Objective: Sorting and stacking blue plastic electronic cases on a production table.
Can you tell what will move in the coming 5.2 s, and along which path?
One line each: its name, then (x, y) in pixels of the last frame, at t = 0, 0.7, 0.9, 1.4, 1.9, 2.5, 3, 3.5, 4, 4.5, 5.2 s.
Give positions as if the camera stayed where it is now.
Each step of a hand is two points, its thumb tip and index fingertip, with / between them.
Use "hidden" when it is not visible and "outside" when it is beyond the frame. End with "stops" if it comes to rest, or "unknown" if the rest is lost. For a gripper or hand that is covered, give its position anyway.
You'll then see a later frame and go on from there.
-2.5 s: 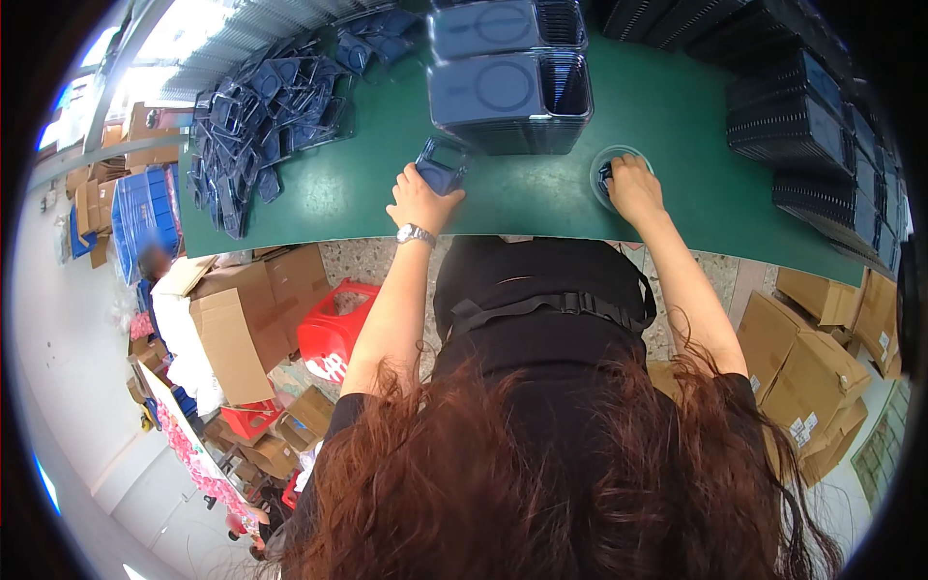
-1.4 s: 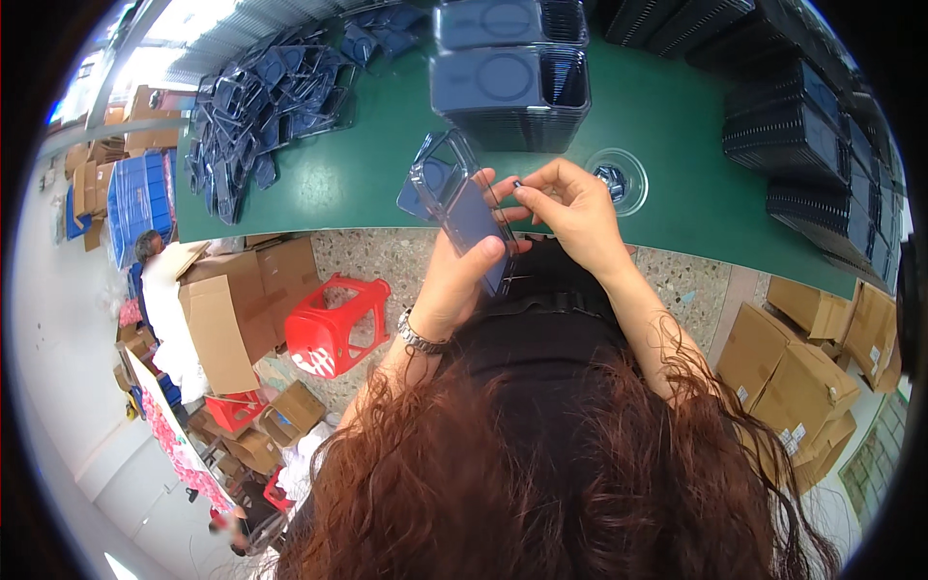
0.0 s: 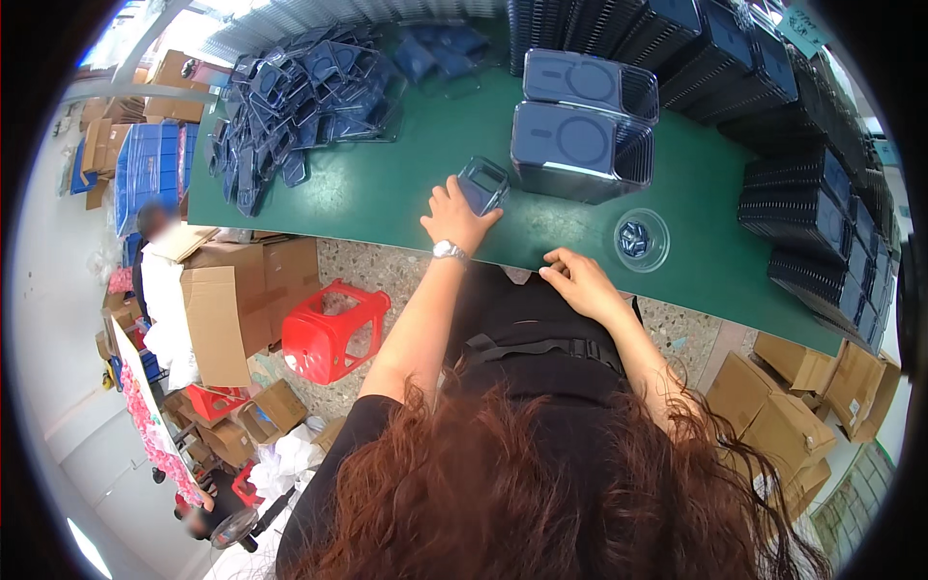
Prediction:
blue phone case with clear rim: (477, 190) (466, 209) (461, 202) stops
bunch of blue phone cases: (439, 51) (439, 51) (439, 51) (455, 69) (459, 79) (460, 76) (460, 85) (454, 89) (460, 87) (477, 63) (398, 111)
left hand: (495, 215)/(452, 179) (444, 234)/(452, 179) (455, 219)/(456, 153) (443, 47)/(452, 20) (440, 69)/(454, 35) (423, 80)/(454, 47) (439, 95)/(481, 65) (430, 102)/(477, 78) (437, 95)/(486, 71) (459, 71)/(503, 32) (393, 104)/(425, 75)
right hand: (546, 270)/(551, 260) (527, 260)/(535, 254) (523, 254)/(533, 248) (505, 258)/(540, 228) (495, 255)/(540, 231) (498, 250)/(542, 222) (495, 249)/(535, 228) (484, 245)/(532, 227) (483, 245)/(528, 228) (489, 242)/(523, 227) (542, 227)/(559, 222)

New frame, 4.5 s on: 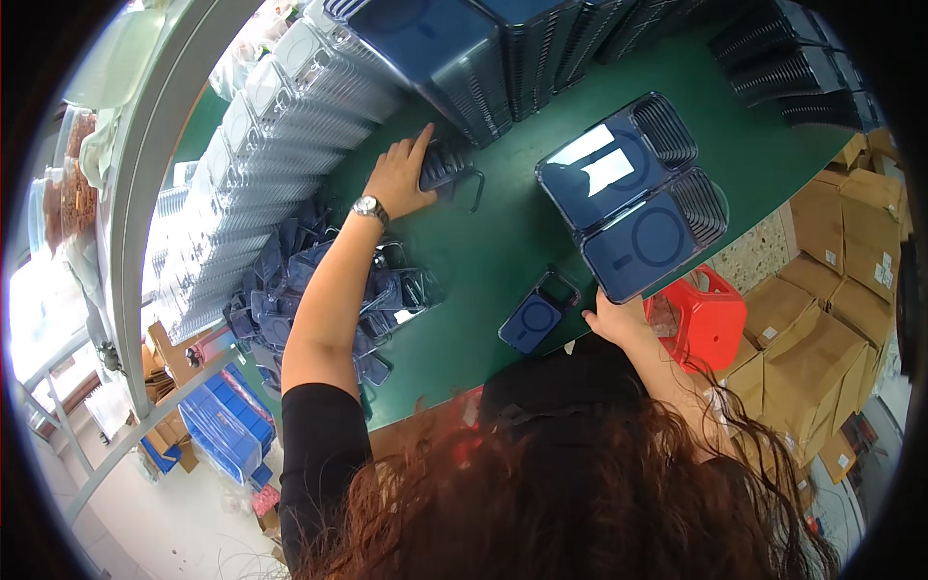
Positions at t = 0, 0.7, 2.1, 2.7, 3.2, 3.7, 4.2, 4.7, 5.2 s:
bunch of blue phone cases: (435, 167) (441, 300) (611, 396) (609, 375) (601, 364) (607, 366) (626, 375) (637, 384) (632, 379)
left hand: (432, 191)/(431, 123) (450, 321)/(428, 245) (641, 430)/(623, 366) (639, 413)/(619, 348) (630, 404)/(610, 339) (640, 409)/(617, 339) (665, 418)/(640, 345) (701, 420)/(657, 358) (710, 408)/(658, 364)
right hand: (587, 312)/(602, 277) (623, 273)/(629, 253) (702, 186)/(701, 173) (712, 201)/(702, 179) (695, 210)/(691, 199) (695, 204)/(692, 199) (702, 204)/(699, 200) (702, 348)/(703, 344) (683, 356)/(683, 351)

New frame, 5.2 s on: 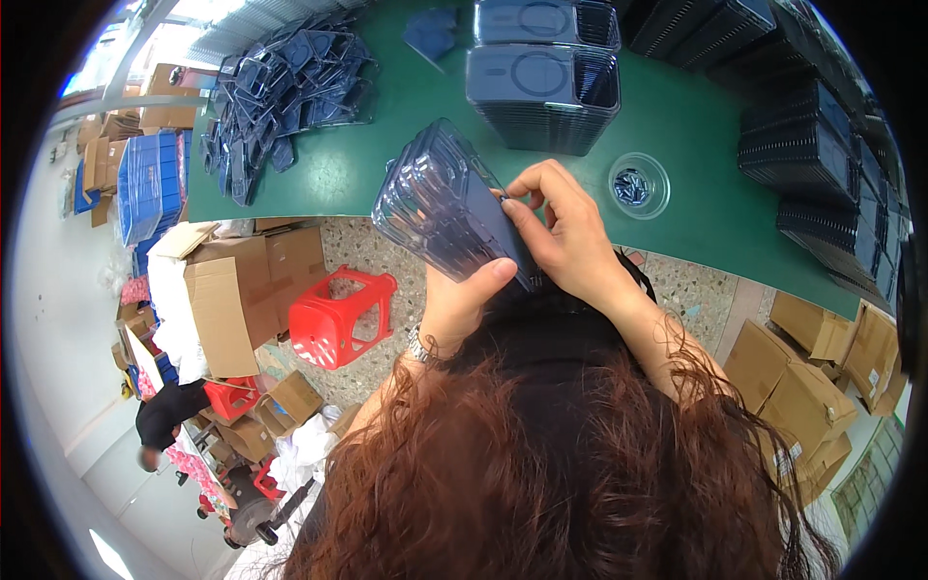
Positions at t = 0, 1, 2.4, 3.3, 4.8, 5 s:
bunch of blue phone cases: (452, 207) (438, 193) (429, 161) (487, 194) hidden (466, 208)
left hand: (511, 264)/(483, 194) (459, 225)/(461, 191) (423, 191)/(413, 119) (533, 250)/(515, 167) unknown
right hand: (513, 202)/(516, 195) (486, 205)/(488, 201) (631, 189)/(629, 184) (546, 193)/(549, 191) (508, 210)/(511, 214) (508, 213)/(514, 213)

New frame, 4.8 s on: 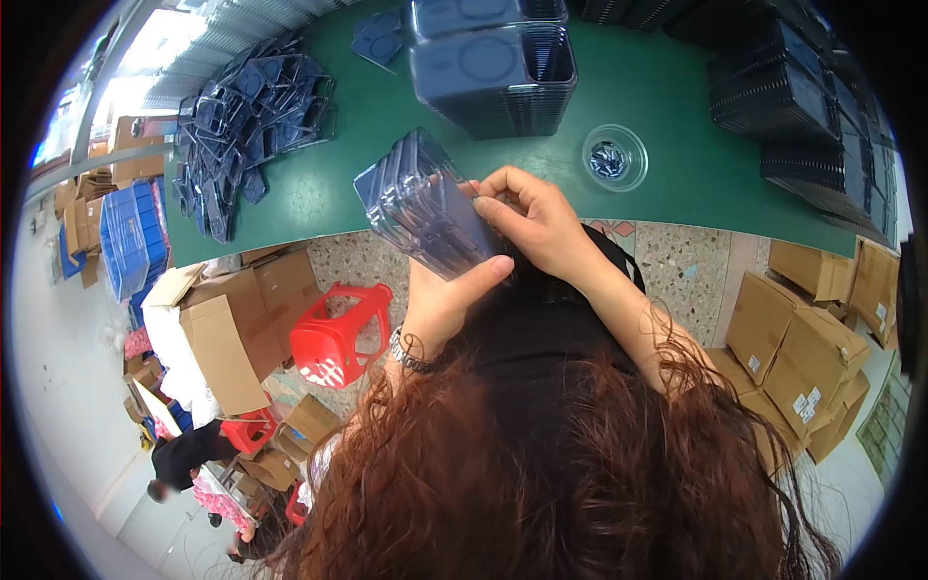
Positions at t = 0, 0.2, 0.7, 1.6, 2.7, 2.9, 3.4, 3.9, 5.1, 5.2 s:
bunch of blue phone cases: hidden (434, 211) (404, 204) (398, 173) (442, 190) (444, 191) (444, 200) (454, 212) stops
right hand: (480, 205)/(484, 208) (479, 208)/(486, 207) (489, 186)/(492, 183) (608, 159)/(608, 153) (489, 195)/(493, 191) (487, 191)/(489, 190) (482, 196)/(482, 190) (494, 209)/(506, 205) (495, 212)/(499, 206) (494, 208)/(494, 200)

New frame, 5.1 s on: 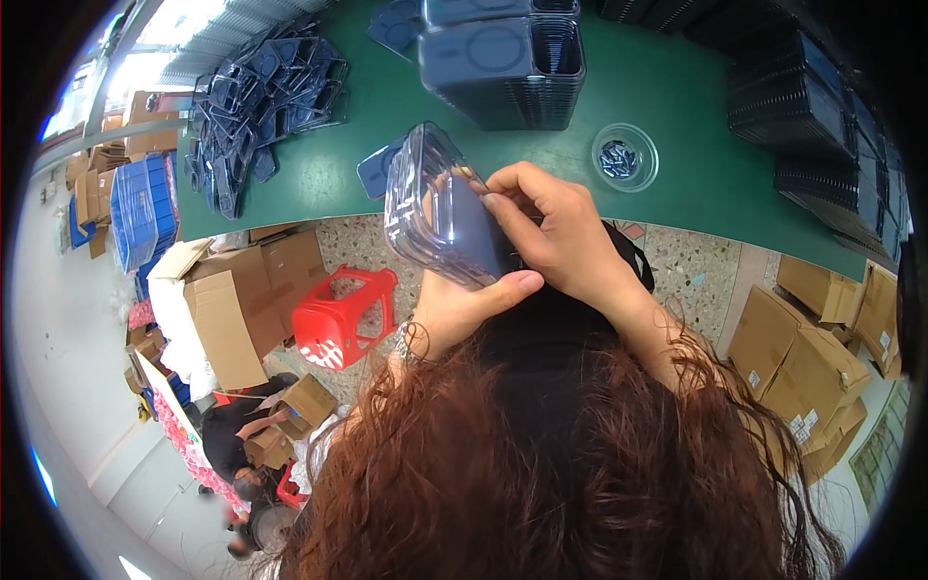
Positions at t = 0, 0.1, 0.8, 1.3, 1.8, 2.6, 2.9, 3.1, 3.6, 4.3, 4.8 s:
bunch of blue phone cases: (445, 207) (448, 204) (444, 192) (432, 194) (389, 168) (383, 153) (423, 176) (438, 179) (453, 186) (413, 159) (401, 167)
left hand: (538, 282)/(475, 179) (540, 277)/(479, 178) (508, 250)/(457, 166) (482, 244)/(444, 156) (389, 197)/(359, 149) (417, 186)/(378, 136) (462, 218)/(454, 132) (505, 237)/(469, 134) (537, 238)/(481, 139) (412, 190)/(396, 136) (375, 187)/(352, 132)
right hand: (493, 202)/(498, 196) (492, 198)/(493, 190) (479, 185)/(472, 178) (481, 188)/(474, 181) (614, 157)/(614, 145) (594, 158)/(597, 159) (487, 182)/(495, 178) (491, 186)/(494, 174) (488, 187)/(488, 176) (545, 185)/(551, 175) (479, 191)/(491, 187)

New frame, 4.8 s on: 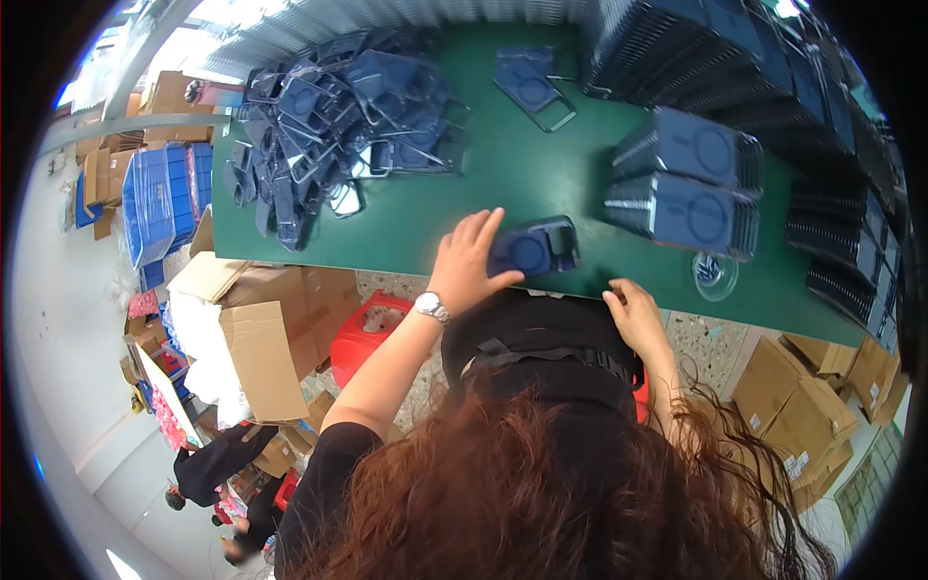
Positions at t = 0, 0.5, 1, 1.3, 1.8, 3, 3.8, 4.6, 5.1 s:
bunch of blue phone cases: (428, 149) (428, 149) (427, 158) (431, 156) (389, 148) (459, 149) (421, 309) (614, 383) (604, 358)
left hand: (508, 268)/(495, 206) (423, 169)/(451, 121) (428, 182)/(452, 135) (429, 185)/(445, 122) (408, 184)/(386, 125) (473, 190)/(467, 120) (432, 352)/(478, 248) (554, 414)/(632, 319) (581, 389)/(593, 294)
right hand: (609, 291)/(614, 285) (478, 164)/(477, 168) (478, 150)/(469, 151) (454, 160)/(468, 167) (453, 157)/(468, 151) (466, 133)/(473, 116) (490, 232)/(458, 206) (707, 260)/(702, 251) (701, 262)/(696, 253)

